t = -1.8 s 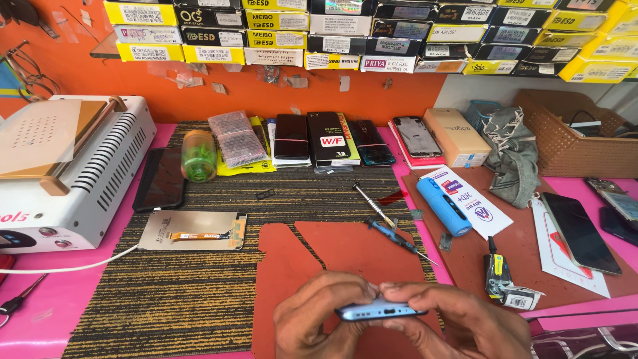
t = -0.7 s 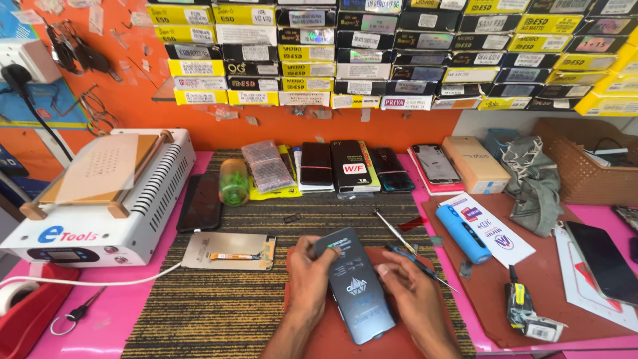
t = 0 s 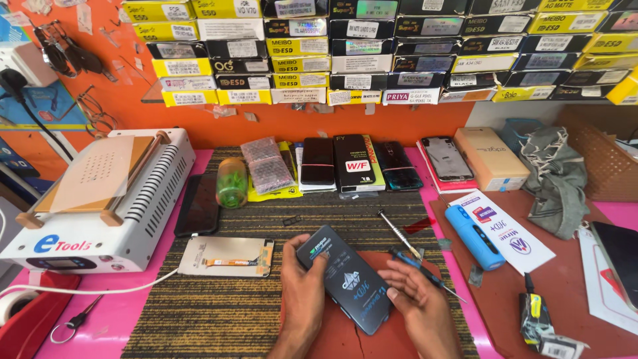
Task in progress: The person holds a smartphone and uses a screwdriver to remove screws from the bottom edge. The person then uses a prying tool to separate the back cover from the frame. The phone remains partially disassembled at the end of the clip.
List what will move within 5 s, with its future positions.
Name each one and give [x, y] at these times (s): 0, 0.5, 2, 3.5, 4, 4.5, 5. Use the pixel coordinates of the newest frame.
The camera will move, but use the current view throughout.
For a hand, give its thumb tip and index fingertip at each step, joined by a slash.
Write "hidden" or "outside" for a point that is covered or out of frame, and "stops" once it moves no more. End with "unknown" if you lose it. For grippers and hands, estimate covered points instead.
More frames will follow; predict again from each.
blue smartphone with printed screen film: [347, 279] [345, 321] [375, 324] [365, 299] [363, 299] [359, 299] [356, 299]
left hand: [323, 256]/[313, 240] [325, 290]/[323, 268] [357, 331]/[353, 299] [356, 301]/[353, 290] [354, 301]/[352, 290] [351, 299]/[349, 289] [347, 301]/[342, 281]
right hand: [390, 291]/[388, 263] [387, 342]/[394, 312] [366, 237]/[361, 226] [401, 273]/[399, 263] [399, 277]/[396, 269] [401, 286]/[389, 281] [394, 316]/[380, 269]

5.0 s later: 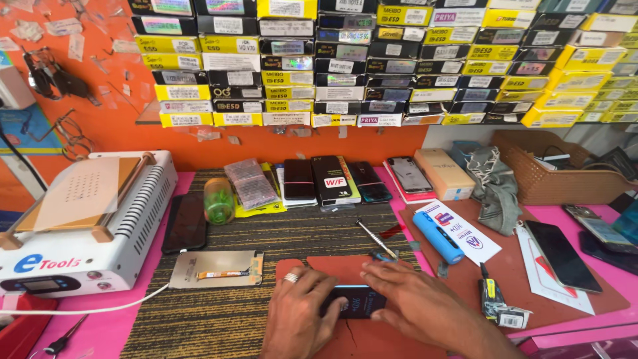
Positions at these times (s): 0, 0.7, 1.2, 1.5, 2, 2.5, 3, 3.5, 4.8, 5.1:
blue smartphone with printed screen film: [347, 301] [339, 296] [338, 295] [339, 297] [339, 296] [339, 297] [336, 248] [341, 280] stops
blue and black screwdriver: [383, 258] [383, 258] [383, 258] [383, 258] [383, 258] [383, 258] [383, 258] [383, 258] [393, 267] [421, 250]
left hand: [339, 303]/[334, 284] [300, 287]/[306, 270] [298, 282]/[304, 270] [300, 285]/[305, 269] [299, 287]/[305, 272] [300, 290]/[305, 274] [303, 263]/[299, 252] [314, 245]/[316, 244] [314, 245]/[320, 251] [313, 243]/[319, 250]
right hand: [382, 315]/[367, 272] [372, 263]/[364, 268] [370, 265]/[363, 270] [371, 266]/[365, 268] [370, 266]/[364, 268] [372, 267]/[366, 270] [355, 247]/[354, 233] [359, 249]/[348, 241] [395, 266]/[394, 255] [423, 255]/[430, 245]

